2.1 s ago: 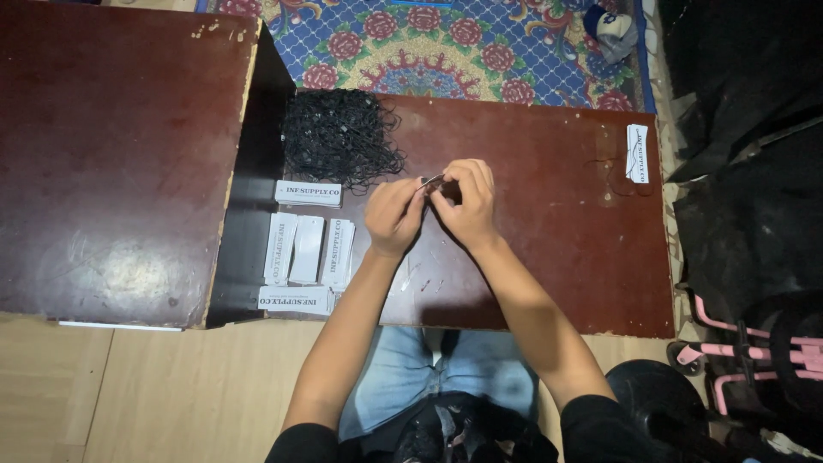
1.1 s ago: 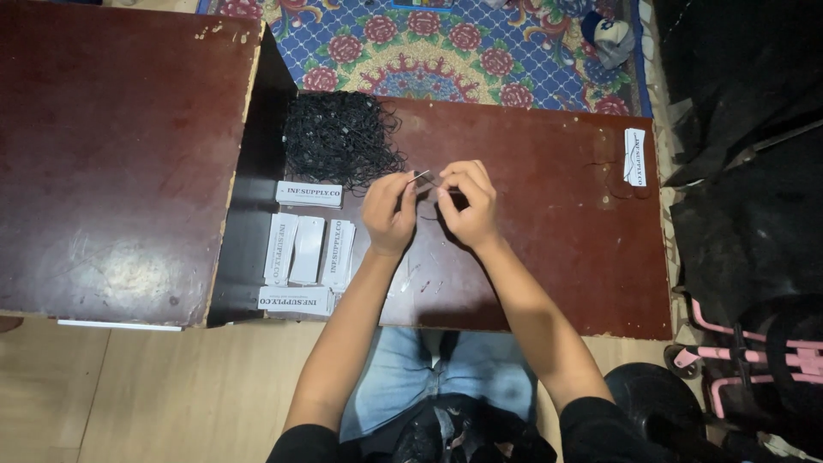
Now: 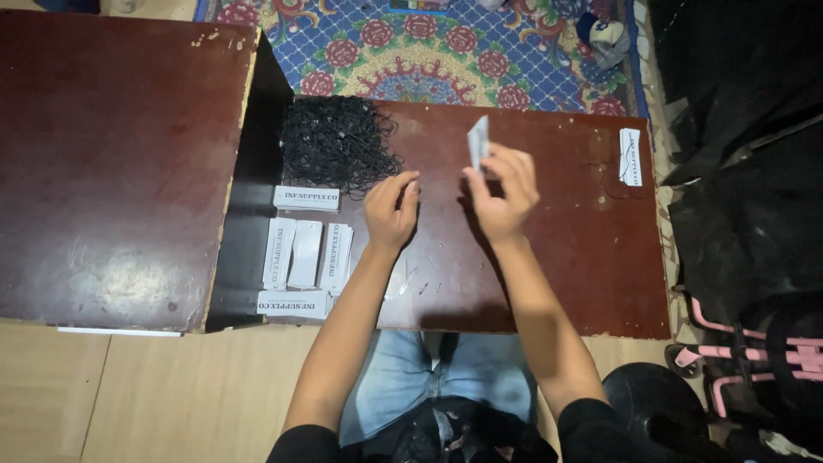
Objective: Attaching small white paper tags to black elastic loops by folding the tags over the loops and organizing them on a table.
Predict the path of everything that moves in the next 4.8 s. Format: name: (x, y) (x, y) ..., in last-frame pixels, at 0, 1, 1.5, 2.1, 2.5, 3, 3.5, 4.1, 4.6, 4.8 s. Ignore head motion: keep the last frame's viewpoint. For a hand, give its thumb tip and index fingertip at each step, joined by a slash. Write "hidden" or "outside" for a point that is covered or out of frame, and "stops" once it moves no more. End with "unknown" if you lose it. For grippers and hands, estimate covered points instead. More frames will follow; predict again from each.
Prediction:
white paper tag with black loop: (478, 143) (642, 149) (634, 144) (630, 155) stops
black elastic loop: hidden hidden hidden hidden hidden hidden (388, 156) (407, 187) (421, 179) (420, 179)
left hand: (414, 181)/(420, 173) (406, 169)/(414, 177) (409, 169)/(415, 179) (389, 161)/(398, 164) (411, 179)/(409, 174) (400, 173)/(405, 164) (382, 164)/(394, 153) (385, 162)/(389, 161) (379, 161)/(380, 159) (378, 161)/(380, 157)
right hand: (465, 165)/(479, 162) (632, 162)/(645, 167) (621, 160)/(635, 165) (431, 182)/(429, 171) (372, 142)/(370, 139) (350, 149)/(346, 144) (398, 159)/(393, 160) (428, 196)/(429, 208) (461, 185)/(460, 194) (459, 185)/(458, 193)

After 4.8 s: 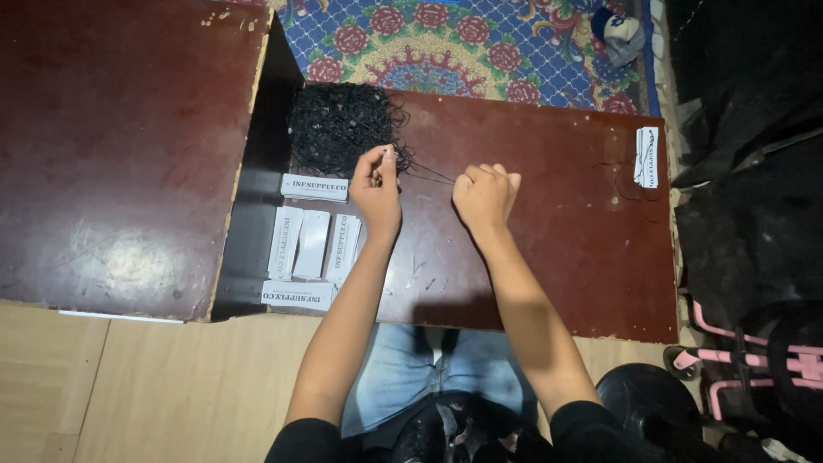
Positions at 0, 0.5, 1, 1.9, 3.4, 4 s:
white paper tag: (315, 186) (315, 186) (315, 186) (315, 186) (439, 169) (429, 174)
left hand: (389, 153)/(391, 149) (403, 156)/(404, 153) (399, 163)/(398, 172) (419, 165)/(419, 162) (416, 165)/(418, 163) (416, 172)/(418, 167)
right hand: (469, 181)/(467, 189) (393, 188)/(402, 191) (379, 169)/(385, 174) (335, 192)/(338, 198) (453, 178)/(458, 182) (437, 192)/(444, 188)

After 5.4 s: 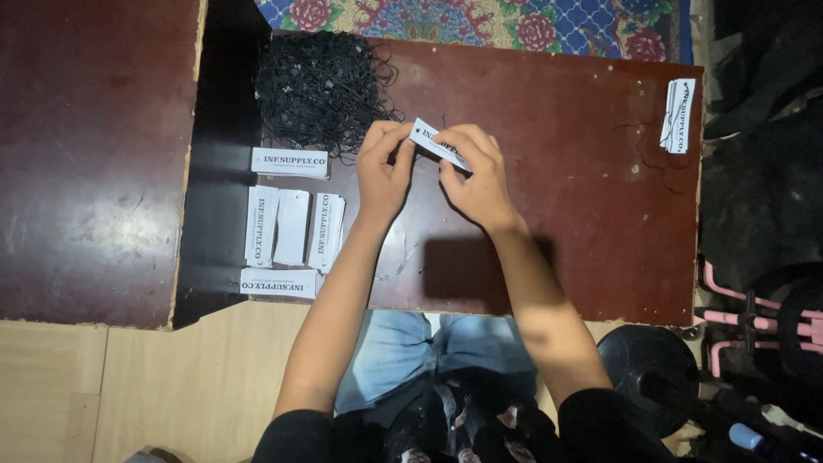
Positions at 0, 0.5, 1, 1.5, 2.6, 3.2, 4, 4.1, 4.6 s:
white paper tag: (440, 144) (441, 148) (440, 148) (440, 148) (420, 148) (416, 135) (550, 83) (629, 66) (756, 109)
black elastic loop: (440, 126) (441, 125) (442, 127) (443, 128) (453, 148) (425, 138) (548, 88) (627, 71) (754, 109)
left hand: (409, 137)/(420, 124) (419, 139)/(424, 130) (426, 146)/(430, 137) (435, 152)/(440, 136) (392, 128)/(401, 129) (388, 128)/(394, 124) (395, 126)/(411, 134) stops
right hand: (442, 159)/(434, 141) (435, 151)/(436, 143) (433, 143)/(436, 140) (440, 141)/(442, 138) (498, 137)/(499, 135) (453, 158)/(450, 156) (533, 109)/(544, 104) (605, 92)/(614, 86) (728, 122)/(738, 118)

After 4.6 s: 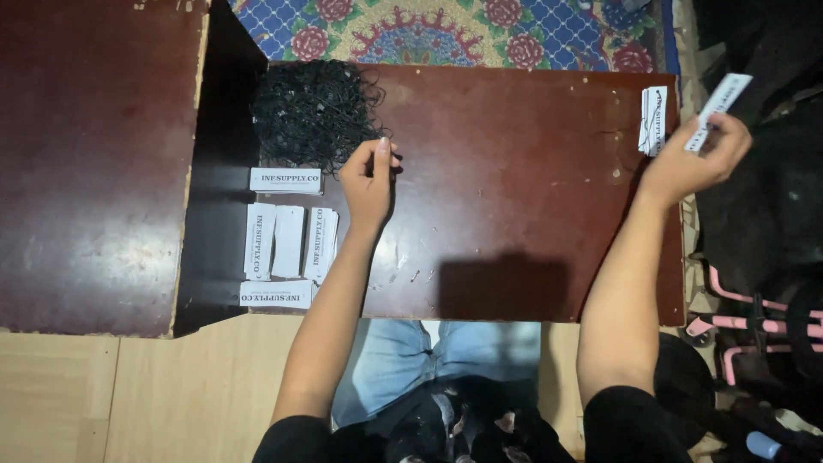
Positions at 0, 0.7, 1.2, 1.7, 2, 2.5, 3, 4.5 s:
white paper tag: (718, 112) (657, 116) (654, 124) stops
black elastic loop: (716, 112) (657, 112) (653, 121) stops
black elastic loop: hidden hidden hidden hidden hidden hidden (365, 122) (394, 166)
left hand: (382, 145)/(397, 155) (383, 145)/(398, 155) (389, 142)/(399, 149) (381, 149)/(388, 146) (385, 160)/(380, 170) (386, 154)/(383, 164) (378, 144)/(385, 133) (386, 146)/(389, 132)
right hand: (696, 125)/(705, 121) (652, 129)/(659, 123) (570, 117)/(572, 117) (362, 115)/(361, 111) (333, 105)/(326, 109) (332, 98)/(334, 104) (362, 104)/(357, 111) (400, 188)/(397, 174)

